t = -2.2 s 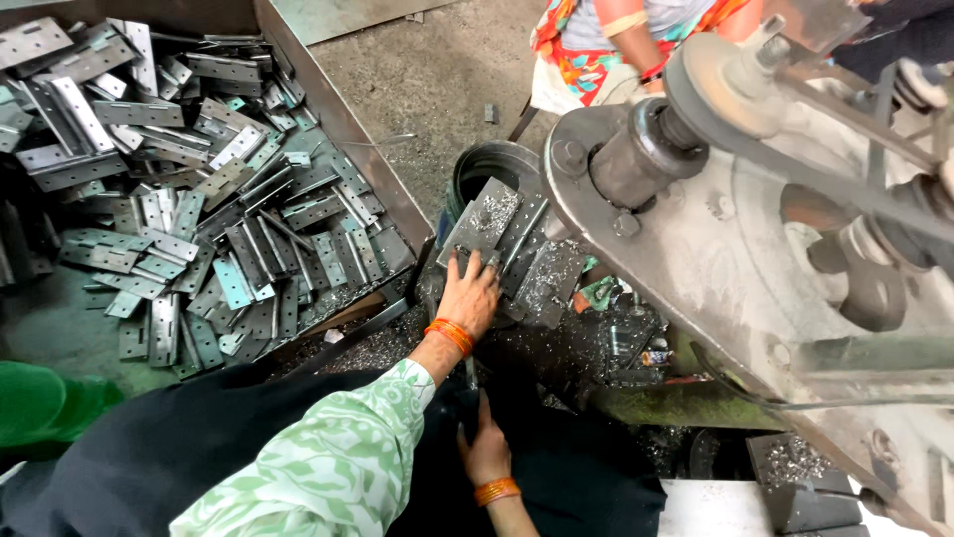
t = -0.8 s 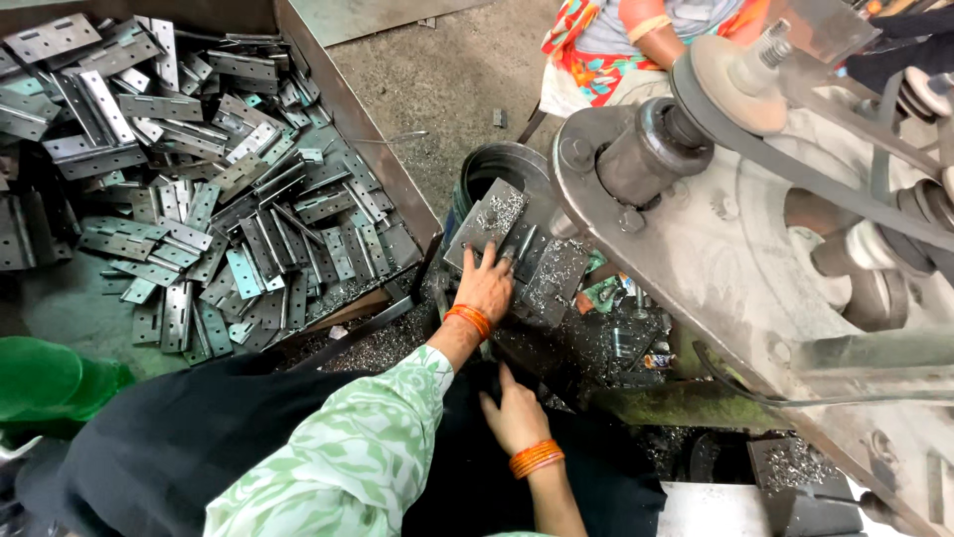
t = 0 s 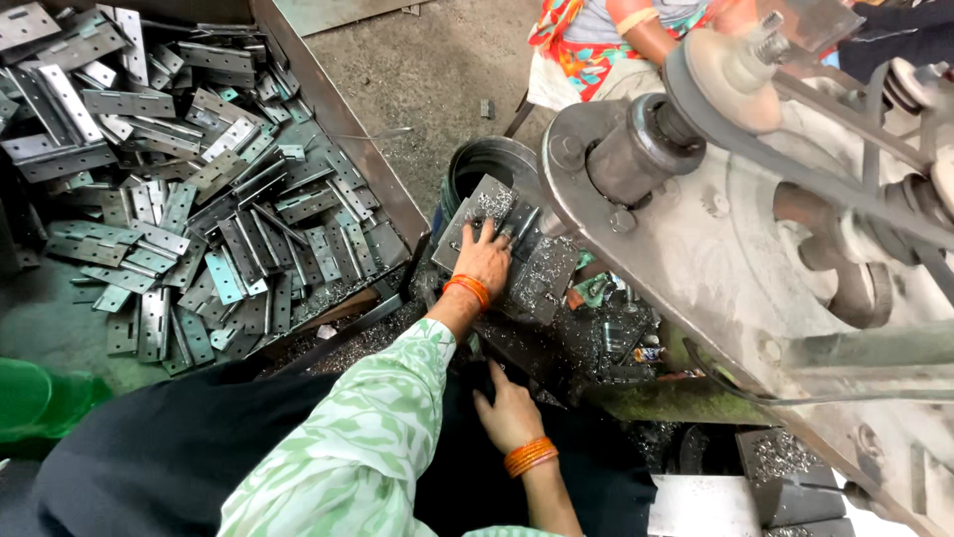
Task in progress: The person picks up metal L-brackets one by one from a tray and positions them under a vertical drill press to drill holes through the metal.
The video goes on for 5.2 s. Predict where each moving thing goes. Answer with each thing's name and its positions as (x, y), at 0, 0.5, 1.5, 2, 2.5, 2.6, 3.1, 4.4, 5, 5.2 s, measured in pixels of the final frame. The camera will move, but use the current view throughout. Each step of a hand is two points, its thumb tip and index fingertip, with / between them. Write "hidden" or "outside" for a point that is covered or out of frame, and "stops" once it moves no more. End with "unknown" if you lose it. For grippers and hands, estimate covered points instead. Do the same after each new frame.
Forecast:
steel hinge bracket with holes: (520, 231) (526, 225) (514, 292) (522, 302) (515, 267) (509, 267) (509, 259) (519, 237) (519, 224) (526, 215)
bent metal drill press lever: (480, 349) (463, 362) (482, 356) (482, 350) (482, 350) (482, 350) (466, 371) (468, 366) (460, 364) (467, 354)
left hand: (501, 261)/(505, 247) (506, 255)/(509, 242) (481, 307)/(489, 289) (489, 288)/(495, 277) (489, 313)/(487, 289) (489, 305)/(489, 285) (489, 287)/(487, 277) (496, 266)/(496, 255) (500, 262)/(501, 252) (486, 261)/(494, 239)
right hand: (476, 399)/(492, 360) (451, 425)/(475, 377) (473, 396)/(493, 361) (545, 313)/(558, 298) (505, 320)/(514, 297) (495, 350)/(508, 324) (451, 422)/(480, 384) (453, 421)/(478, 380) (449, 422)/(472, 380) (460, 417)/(484, 372)

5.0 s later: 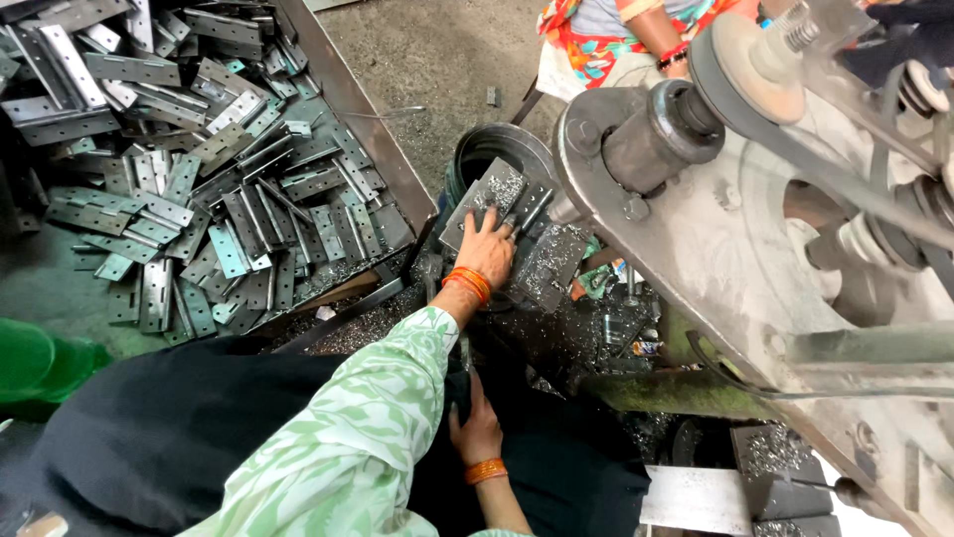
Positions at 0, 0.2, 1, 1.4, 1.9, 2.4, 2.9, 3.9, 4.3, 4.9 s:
steel hinge bracket with holes: (328, 234) (328, 234) (344, 233) (326, 222) (510, 258) (513, 264) (521, 240) (523, 228) (527, 221) (534, 216)
bent metal drill press lever: (465, 351) (473, 341) (465, 329) (466, 329) (481, 345) (489, 351) (472, 365) (479, 338) (471, 351) (469, 358)
left hand: (508, 251)/(510, 241) (496, 249)/(504, 227) (360, 251)/(332, 230) (345, 234)/(311, 210) (489, 291)/(504, 264) (503, 290)/(499, 273) (505, 273)/(502, 264) (502, 257)/(504, 247) (508, 254)/(507, 244) (510, 248)/(510, 238)
right hand: (453, 408)/(477, 367) (464, 403)/(489, 360) (477, 393)/(494, 350) (474, 394)/(490, 349) (471, 396)/(491, 350) (474, 394)/(494, 350) (457, 410)/(480, 370) (474, 392)/(491, 355) (458, 406)/(471, 371) (456, 410)/(466, 377)

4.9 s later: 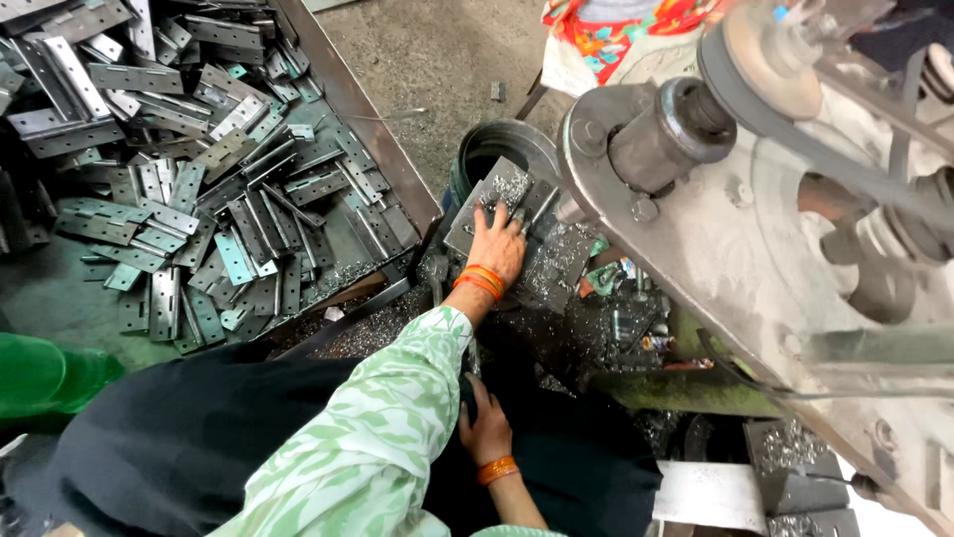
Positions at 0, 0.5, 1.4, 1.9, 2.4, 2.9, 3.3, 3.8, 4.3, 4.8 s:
steel hinge bracket with holes: (538, 210) (524, 237) (506, 296) (516, 274) (522, 239) (525, 237) (524, 225) (528, 224) (534, 211) (541, 205)
bent metal drill press lever: (473, 355) (485, 339) (490, 337) (490, 337) (495, 328) (484, 344) (471, 348) (472, 351) (482, 337) (482, 336)
left hand: (514, 242)/(514, 232) (502, 274)/(498, 262) (476, 284)/(474, 270) (480, 275)/(486, 239) (503, 273)/(503, 259) (503, 269)/(505, 256) (504, 260)/(505, 250) (506, 253)/(507, 244) (515, 249)/(514, 240) (460, 243)/(461, 213)
right hand: (460, 407)/(470, 374) (479, 381)/(490, 348) (529, 325)/(538, 305) (525, 304)/(536, 291) (492, 369)/(516, 327) (473, 397)/(499, 353) (458, 404)/(480, 361) (464, 403)/(479, 368) (480, 387)/(494, 355) (477, 400)/(492, 358)

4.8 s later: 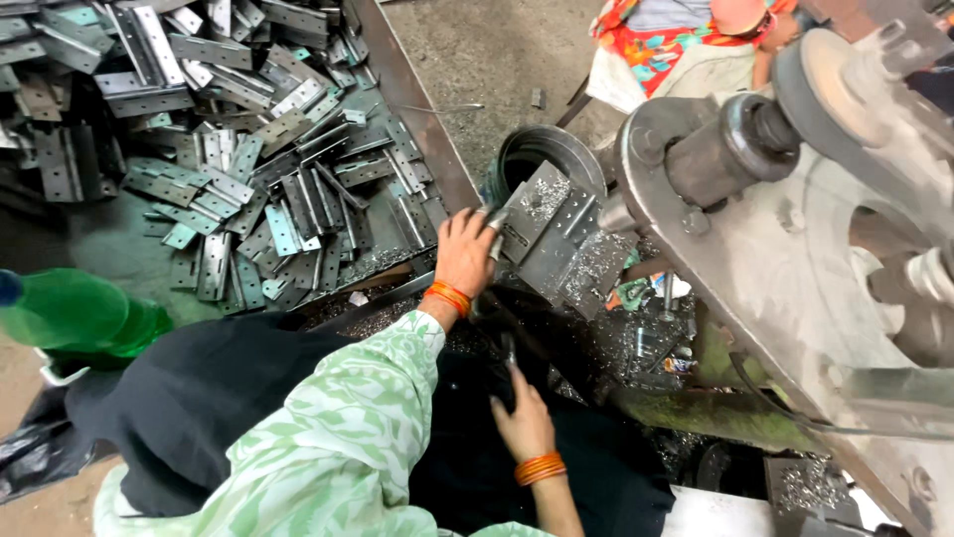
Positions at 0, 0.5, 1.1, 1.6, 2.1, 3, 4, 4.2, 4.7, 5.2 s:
steel hinge bracket with holes: (411, 222) (406, 220) (448, 214) (552, 269) (551, 253) (546, 251) (557, 240) (562, 229) (566, 228) (570, 220)
bent metal drill press lever: (504, 339) (495, 323) (498, 326) (516, 342) (510, 347) (498, 355) (495, 353) (501, 337) (498, 349) (489, 357)
left hand: (492, 246)/(496, 218) (406, 242)/(383, 222) (431, 238)/(405, 197) (529, 288)/(529, 273) (528, 279)/(526, 272) (531, 278)/(529, 266) (534, 262)/(535, 254) (536, 257)/(535, 250) (538, 260)/(538, 252) (542, 254)/(543, 245)
right hand: (493, 400)/(512, 361) (502, 384)/(514, 350) (498, 382)/(511, 351) (504, 383)/(519, 353) (498, 389)/(515, 355) (487, 399)/(499, 370) (481, 403)/(495, 371) (497, 389)/(510, 361) (487, 400)/(496, 371) (471, 409)/(479, 380)

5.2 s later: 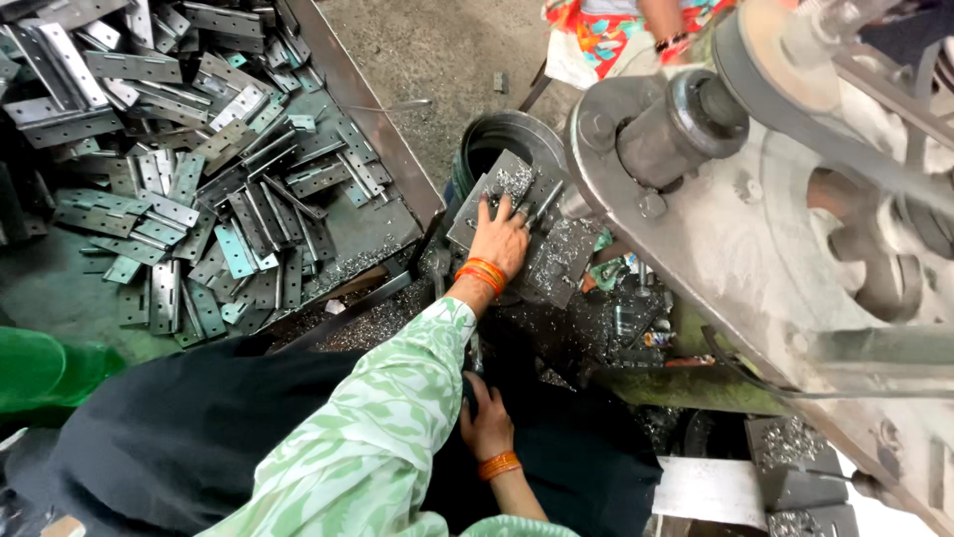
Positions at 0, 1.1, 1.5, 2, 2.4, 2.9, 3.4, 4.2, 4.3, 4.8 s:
steel hinge bracket with holes: (543, 203) (535, 278) (537, 289) (524, 254) (524, 240) (518, 238) (525, 239) (535, 218) stops
bent metal drill press lever: (474, 351) (494, 337) (489, 339) (489, 339) (487, 341) (488, 333) (478, 352) (486, 338) stops
left hand: (518, 240)/(518, 231) (493, 293)/(502, 275) (494, 272)/(497, 261) (503, 279)/(498, 262) (503, 276)/(502, 264) (500, 272)/(499, 263) (502, 269)/(506, 253) (513, 247)/(511, 238) stops
right hand: (461, 405)/(467, 375) (487, 378)/(512, 335) (544, 309)/(559, 291) (514, 298)/(517, 275) (476, 399)/(497, 355) (483, 381)/(499, 341) (468, 403)/(486, 364) (481, 386)/(491, 354) (482, 382)/(491, 352) (477, 389)/(486, 358)

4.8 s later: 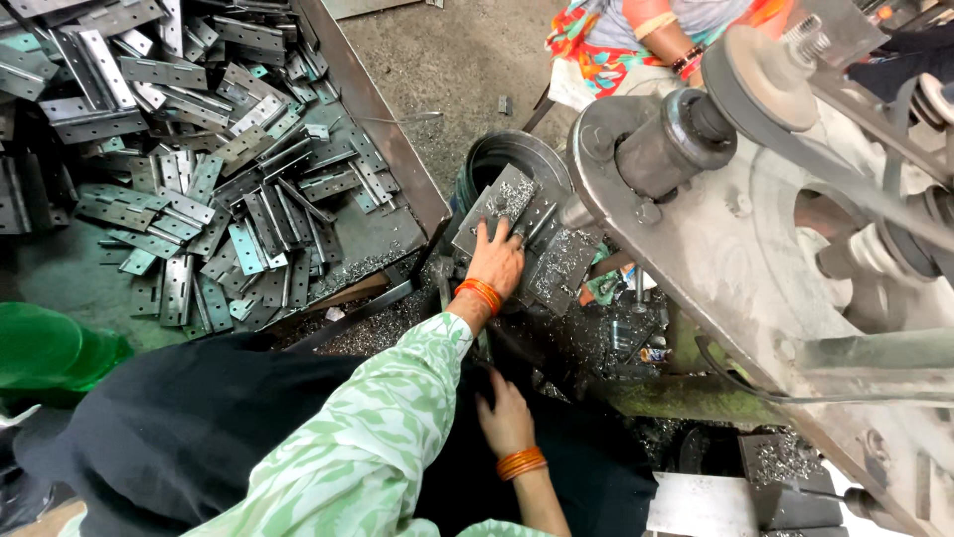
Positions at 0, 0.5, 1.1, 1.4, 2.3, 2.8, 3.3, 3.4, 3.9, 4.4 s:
steel hinge bracket with holes: (306, 201) (306, 201) (298, 197) (301, 201) (378, 229) (526, 267) (519, 248) (519, 248) (530, 243) (534, 234)
left hand: (515, 257)/(513, 251) (512, 255)/(517, 240) (342, 237)/(322, 212) (341, 221)/(305, 206) (383, 256)/(342, 235) (500, 303)/(512, 271) (500, 280)/(499, 274) (501, 279)/(500, 271) (507, 279)/(507, 269) (513, 266)/(514, 258)

